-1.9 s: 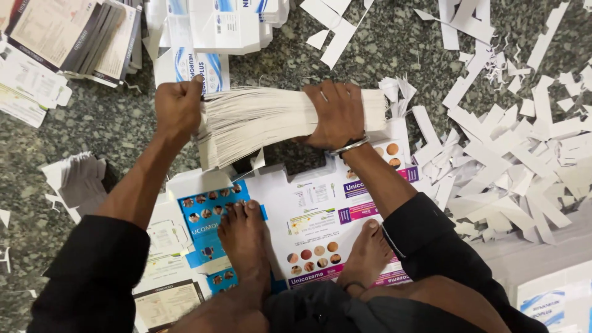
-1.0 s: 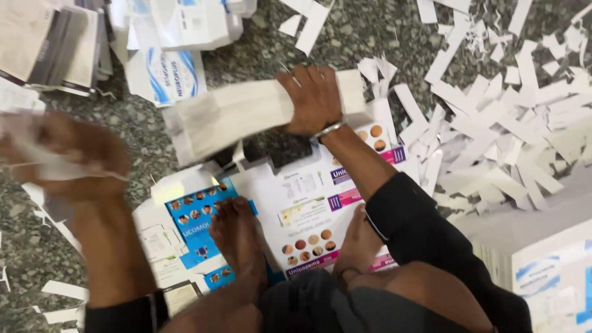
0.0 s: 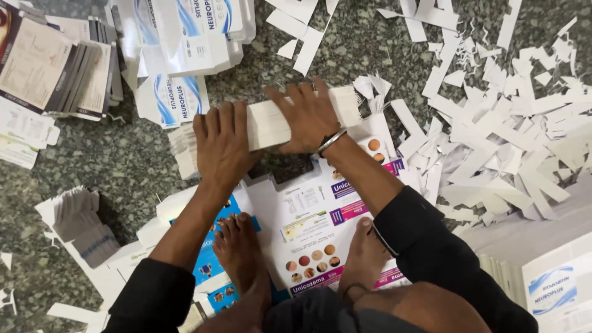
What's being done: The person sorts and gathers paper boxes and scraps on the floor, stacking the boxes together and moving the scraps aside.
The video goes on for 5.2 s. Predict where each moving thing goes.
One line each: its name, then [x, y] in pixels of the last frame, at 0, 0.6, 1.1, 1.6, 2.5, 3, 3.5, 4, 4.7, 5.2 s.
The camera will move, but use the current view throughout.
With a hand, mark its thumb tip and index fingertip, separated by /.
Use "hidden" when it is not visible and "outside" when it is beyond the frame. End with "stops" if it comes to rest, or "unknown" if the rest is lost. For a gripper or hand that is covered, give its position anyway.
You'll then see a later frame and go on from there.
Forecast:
stack of white and blue Neuroplus cartons: [265, 125] [266, 114] [249, 76] outside outside outside outside outside hidden hidden
stack of pink and purple Unicozema cartons: [363, 180] [363, 180] [363, 180] [363, 180] [363, 180] [363, 180] [362, 169] [363, 170] [361, 165] [367, 161]
fanned tuft of white paper offcuts: [373, 91] [373, 91] [373, 91] [373, 91] [373, 91] [373, 91] [373, 91] [389, 79] [380, 74] [380, 74]
left hand: [259, 146]/[239, 99] [267, 148]/[255, 119] [267, 117]/[280, 97] outside [327, 4]/[327, 13] [335, 147]/[315, 127] [358, 153]/[332, 133] [363, 158]/[323, 133] [355, 158]/[338, 141] [359, 158]/[328, 158]
right hand: [275, 146]/[268, 84] [272, 121]/[260, 78] [296, 97]/[296, 33] outside [392, 118]/[395, 91] [367, 126]/[378, 112] [360, 110]/[374, 120] [378, 98]/[382, 114] [371, 97]/[378, 110] [371, 95]/[367, 105]

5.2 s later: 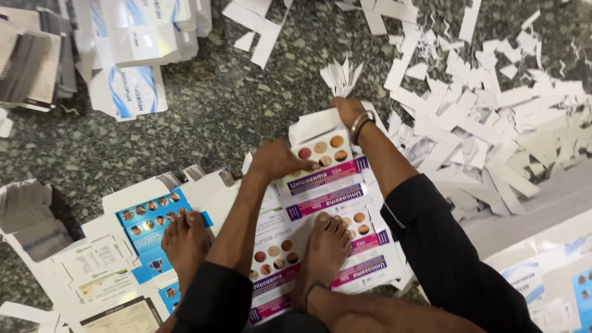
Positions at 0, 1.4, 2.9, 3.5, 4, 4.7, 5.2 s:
stack of pink and purple Unicozema cartons: [324, 172] [334, 186] [349, 204] stops
bunch of white paper strips: hidden hidden [400, 186] [495, 176] [508, 180] stops
left hand: [314, 170]/[285, 168] [328, 176]/[308, 159] [364, 175]/[355, 175] [362, 169]/[354, 168] [363, 170]/[354, 170] [361, 164]/[351, 164] [359, 164]/[352, 158]
right hand: [333, 101]/[331, 110] [461, 153]/[468, 168] [389, 186]/[380, 187] [445, 183]/[454, 182] [377, 183]/[371, 193] [495, 223]/[454, 230] [389, 193]/[384, 192]

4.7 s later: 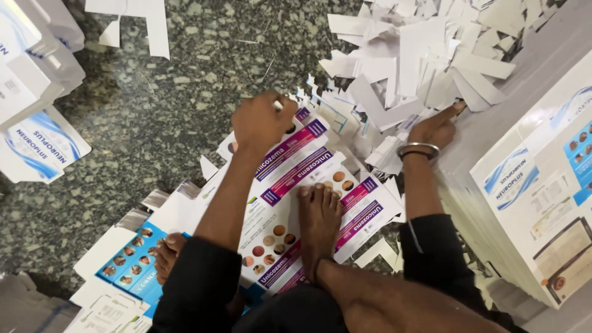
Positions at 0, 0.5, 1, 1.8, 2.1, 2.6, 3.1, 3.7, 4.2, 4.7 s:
left hand: [288, 101]/[283, 106] [289, 103]/[282, 100] [296, 100]/[286, 103] [305, 106]/[292, 109] [300, 102]/[289, 108] [298, 102]/[288, 107] [298, 106]/[287, 107] [292, 96]/[283, 96] stops
right hand: [455, 100]/[422, 126] [338, 118]/[335, 119] [328, 120]/[328, 101] [325, 98]/[328, 93] [323, 113]/[317, 98] [324, 108]/[323, 104] [326, 116]/[317, 104] [325, 113]/[328, 117] [330, 139]/[327, 130] [332, 135]/[336, 125]

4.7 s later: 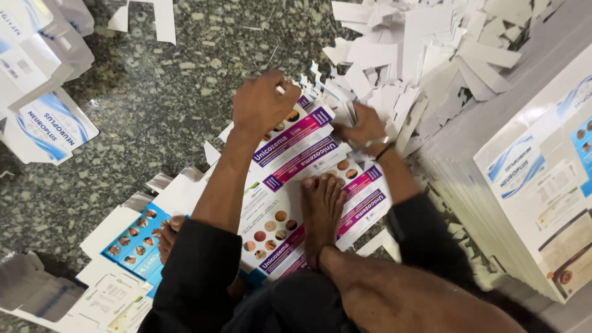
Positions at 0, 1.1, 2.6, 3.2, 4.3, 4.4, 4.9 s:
stack of pink and purple Unicozema cartons: [291, 135] [291, 139] [302, 156] [313, 164] [187, 100] [187, 81] [337, 56]
left hand: [291, 89]/[284, 90] [290, 90]/[281, 91] [303, 152]/[282, 120] [303, 178]/[288, 133] [173, 128]/[102, 88] [171, 135]/[84, 90] [286, 96]/[240, 9]
right hand: [334, 125]/[339, 116] [361, 132]/[371, 120] [318, 165]/[327, 119] [328, 200]/[335, 150] [266, 43]/[275, 41] [270, 44]/[269, 21] [446, 46]/[399, 37]

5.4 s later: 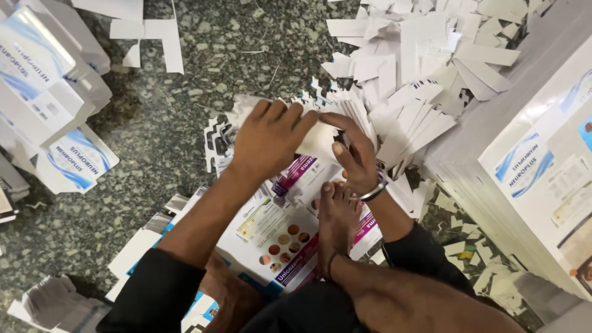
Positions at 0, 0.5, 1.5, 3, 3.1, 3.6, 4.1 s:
stack of pink and purple Unicozema cartons: [310, 137] [295, 135] [303, 140] [293, 138] [293, 133] [293, 135] [289, 145]
clump of notched white paper trimmings: hidden hidden hidden [262, 122] [259, 120] [272, 98] [259, 64]
left hand: [293, 135]/[310, 118] [287, 147]/[287, 103] [297, 165]/[269, 91] [269, 114]/[267, 119] [274, 126]/[271, 116] [277, 88]/[274, 103] [249, 59]/[263, 71]
right hand: [339, 145]/[332, 117] [307, 158]/[317, 118] [312, 155]/[331, 131] [287, 157]/[322, 126] [287, 155]/[322, 125] [289, 154]/[322, 123] [286, 163]/[316, 133]

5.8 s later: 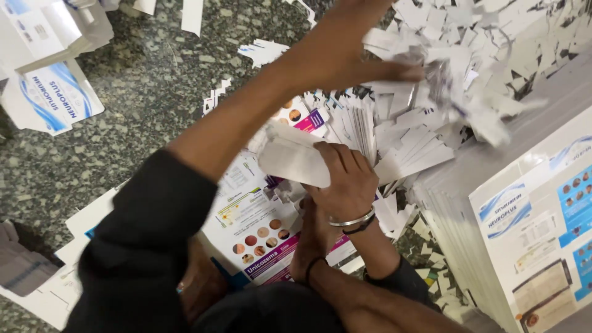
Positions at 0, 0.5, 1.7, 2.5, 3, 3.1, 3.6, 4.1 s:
stack of pink and purple Unicozema cartons: [298, 159] [315, 146] [318, 142] [304, 130] [333, 117] [354, 119] [296, 101] [175, 2]
right hand: [307, 176]/[318, 145] [317, 164]/[339, 125] [360, 128]/[347, 116] [300, 146]/[328, 113] [335, 139]/[375, 113] [357, 129]/[391, 108] [345, 100]/[332, 101] [310, 137]/[324, 116]

